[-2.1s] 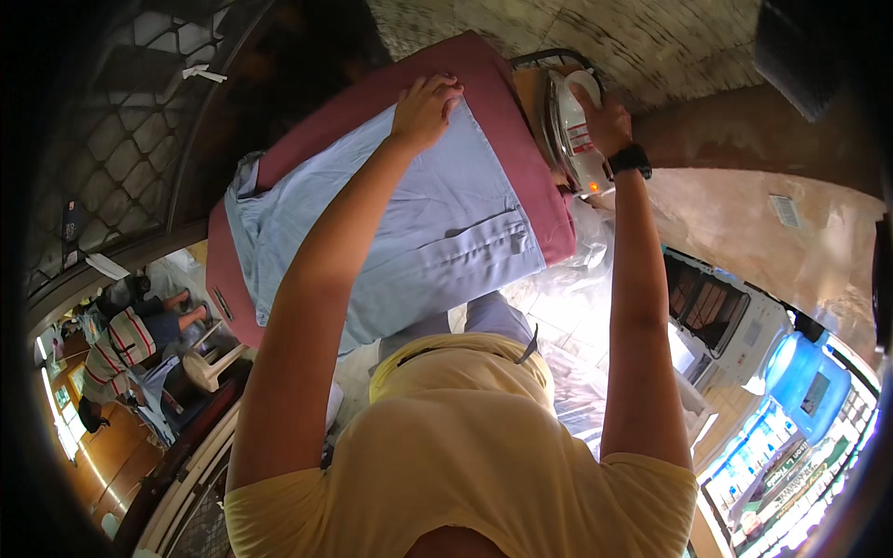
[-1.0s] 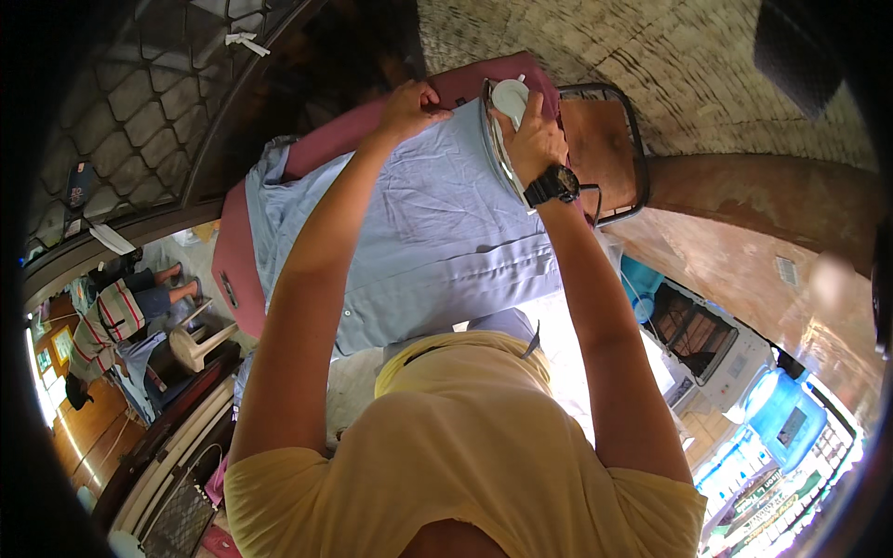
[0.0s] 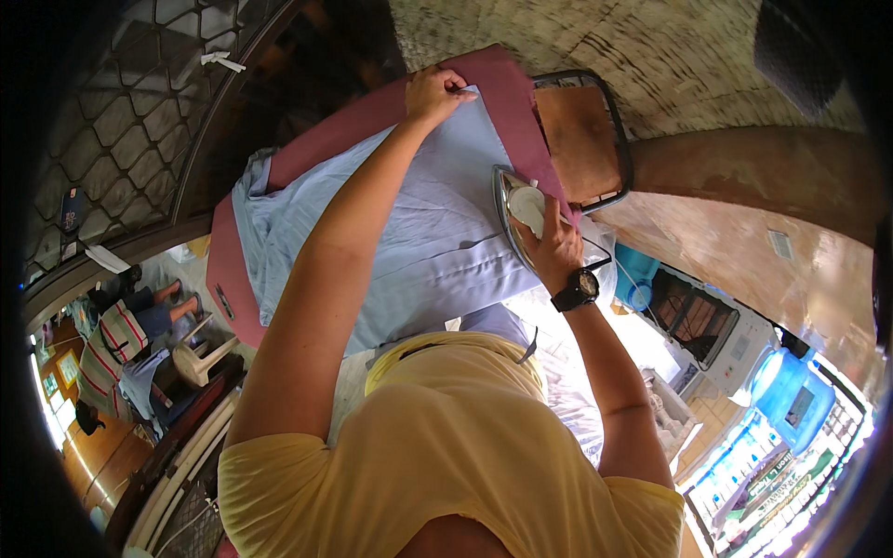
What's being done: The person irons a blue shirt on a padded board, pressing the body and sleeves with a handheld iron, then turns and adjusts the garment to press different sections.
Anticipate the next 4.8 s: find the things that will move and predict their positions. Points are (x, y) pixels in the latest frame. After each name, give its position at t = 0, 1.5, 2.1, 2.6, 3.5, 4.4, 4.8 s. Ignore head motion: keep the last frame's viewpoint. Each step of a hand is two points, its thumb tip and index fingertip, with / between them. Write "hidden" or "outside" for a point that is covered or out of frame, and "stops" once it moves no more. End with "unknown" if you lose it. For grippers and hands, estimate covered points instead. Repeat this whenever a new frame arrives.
white clothes iron: (530, 227) (495, 152) (405, 142) (318, 167) (299, 225) (371, 141) (466, 159)
light blue buttoned shirt: (399, 229) (390, 234) (370, 244) (358, 257) (367, 253) (367, 245) (367, 245)
left hand: (473, 100)/(461, 85) (379, 138)/(365, 135) (284, 186)/(273, 185) (265, 191)/(251, 187) (251, 248)/(246, 246) (307, 226)/(285, 211) (331, 224)/(307, 203)
right hand: (515, 219)/(547, 190) (478, 161)/(484, 129) (393, 160)/(396, 121) (306, 183)/(311, 149) (295, 243)/(285, 213) (343, 158)/(356, 122) (444, 172)/(453, 137)

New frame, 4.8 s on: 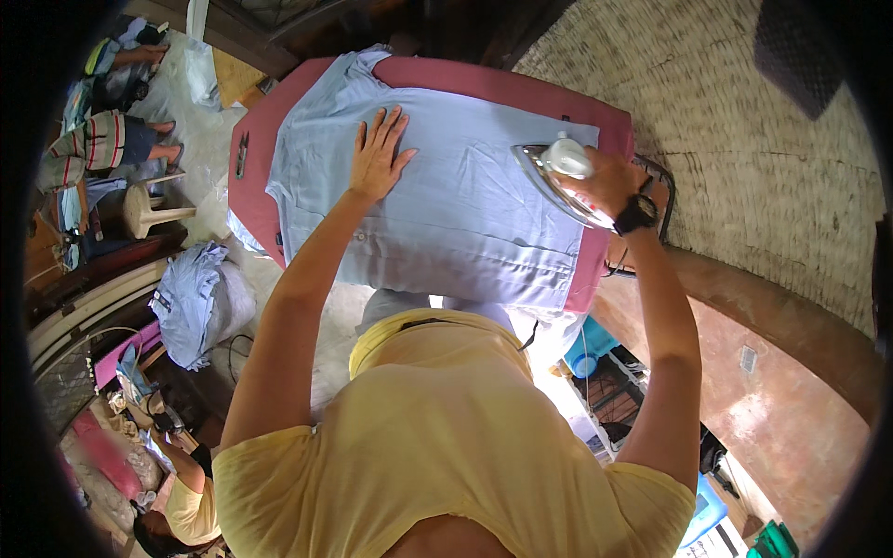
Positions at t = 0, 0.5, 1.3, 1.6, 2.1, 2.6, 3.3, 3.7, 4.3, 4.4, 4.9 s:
white clothes iron: (575, 180) (462, 139) (411, 171) (512, 183) (440, 199) (545, 221) (546, 227) (422, 194) (419, 194) (473, 198) (521, 157)
left hand: (413, 151)/(406, 118) (290, 151)/(275, 157) (287, 145)/(271, 145) (287, 143)/(272, 146) (285, 144)/(271, 149) (281, 146)/(266, 149) (287, 147)/(276, 146) (277, 170)/(273, 166) (340, 161)/(351, 140) (387, 159)/(390, 136) (469, 158)/(471, 128)
right hand: (557, 178)/(572, 158) (438, 146)/(462, 124) (371, 161)/(389, 171) (499, 181)/(504, 179) (409, 192)/(421, 200) (541, 210)/(547, 221) (533, 228)/(541, 217) (392, 218)/(413, 184) (387, 214)/(406, 186) (443, 213)/(459, 183) (503, 135)/(535, 146)

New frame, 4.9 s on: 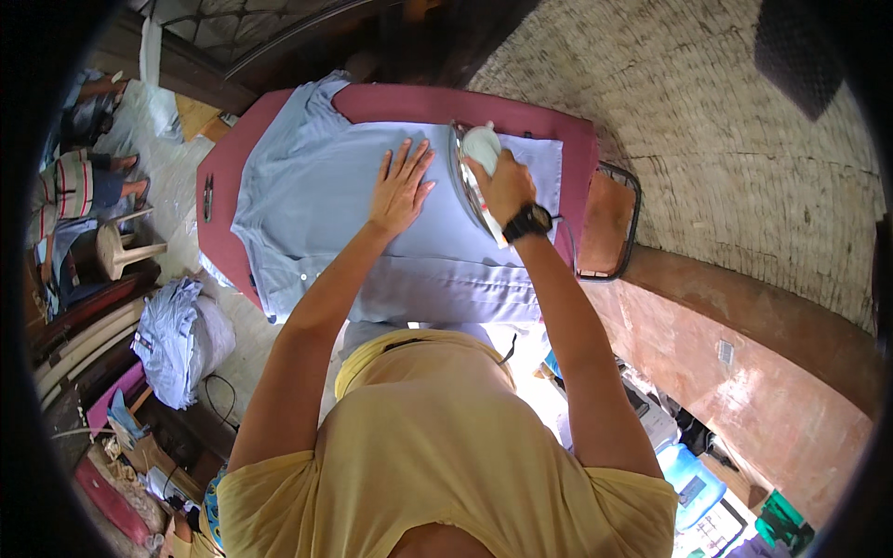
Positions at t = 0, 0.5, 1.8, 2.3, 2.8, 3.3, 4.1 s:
white clothes iron: (486, 179) (529, 184) (569, 205) (569, 222) (569, 206) (556, 230) (467, 215)
light blue buttoned shirt: (391, 220) (391, 220) (429, 220) (435, 220) (435, 220) (434, 223) (400, 222)
left hand: (433, 183)/(434, 153) (490, 147)/(487, 128) (548, 139)/(543, 131) (548, 139)/(542, 130) (550, 138)/(544, 129) (547, 137)/(541, 130) (364, 179)/(370, 162)
right hand: (466, 159)/(498, 166) (516, 162)/(543, 174) (558, 184)/(576, 203) (560, 197)/(579, 214) (558, 184)/(577, 203) (522, 240)/(534, 224) (439, 231)/(457, 202)

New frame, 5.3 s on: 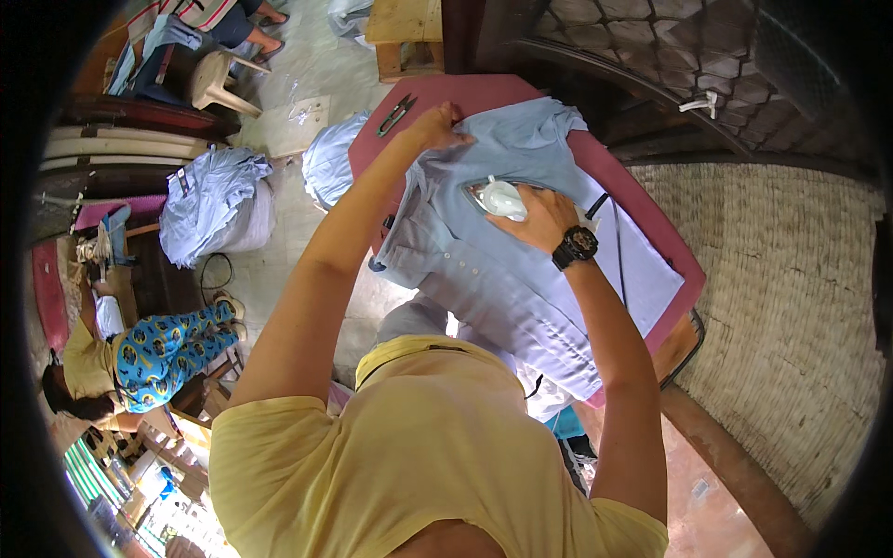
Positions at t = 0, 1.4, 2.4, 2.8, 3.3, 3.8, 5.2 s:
white clothes iron: (519, 208) (500, 196) (464, 154) (474, 206) (473, 189) (445, 181) (477, 174)
left hand: (467, 132)/(459, 118) (453, 131)/(450, 119) (410, 156)/(406, 156) (415, 155)/(402, 154) (412, 150)/(402, 149) (388, 138)/(389, 142) (409, 146)/(399, 149)
right hand: (495, 216)/(522, 198) (475, 193)/(508, 181) (438, 154)/(469, 139) (448, 205)/(479, 188) (441, 190)/(473, 179) (418, 183)/(451, 168) (452, 174)/(487, 161)

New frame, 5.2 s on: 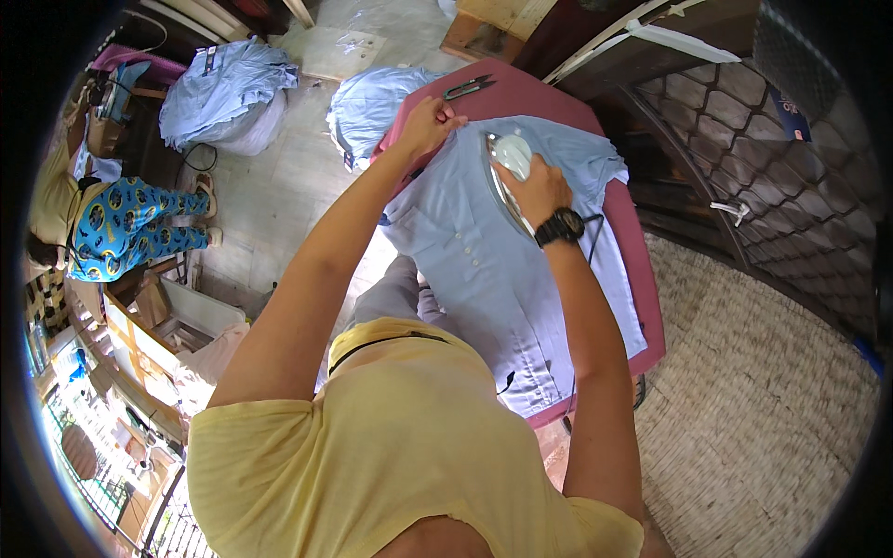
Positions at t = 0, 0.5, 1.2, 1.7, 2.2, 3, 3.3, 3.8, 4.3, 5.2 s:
white clothes iron: (519, 177) (533, 178) (532, 178) (521, 166) (509, 176) (522, 212) (607, 293) (602, 303) (609, 263) (578, 353)
left hand: (461, 120)/(449, 119) (457, 128)/(447, 125) (511, 112)/(506, 104) (462, 133)/(448, 125) (460, 124)/(446, 123) (454, 121)/(439, 120) (464, 115)/(454, 109) (586, 195)/(601, 196) (584, 201)/(603, 199) (571, 246)/(594, 233)
right hand: (498, 166)/(531, 170) (516, 151)/(544, 164) (521, 158)/(546, 170) (503, 148)/(532, 153) (487, 167)/(518, 168) (503, 208)/(531, 204) (592, 281)/(610, 273) (590, 288)/(607, 288) (624, 239)/(617, 250) (576, 348)/(578, 347)

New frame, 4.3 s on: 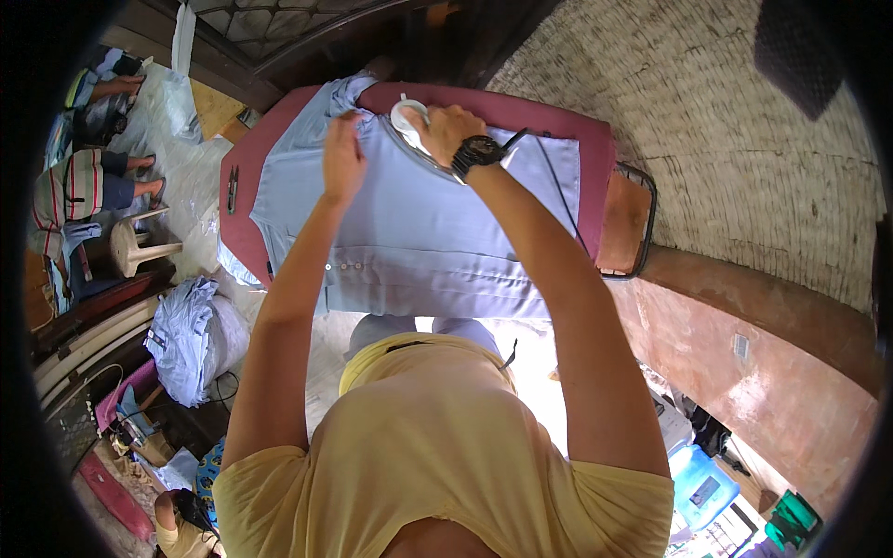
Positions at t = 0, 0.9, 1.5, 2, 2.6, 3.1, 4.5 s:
white clothes iron: (435, 139) (522, 220) (496, 236) (336, 214) (330, 207) (329, 215) (318, 220)
left hand: (365, 135)/(370, 116) (410, 165)/(409, 135) (312, 221)/(296, 210) (293, 218)/(278, 219) (297, 231)/(292, 228) (290, 236)/(283, 230) (292, 241)/(282, 237)
right hand: (407, 116)/(435, 122) (512, 220)/(518, 216) (482, 233)/(496, 219) (311, 227)/(332, 194) (300, 219)/(325, 188) (303, 232)/(323, 201) (293, 233)/(317, 201)

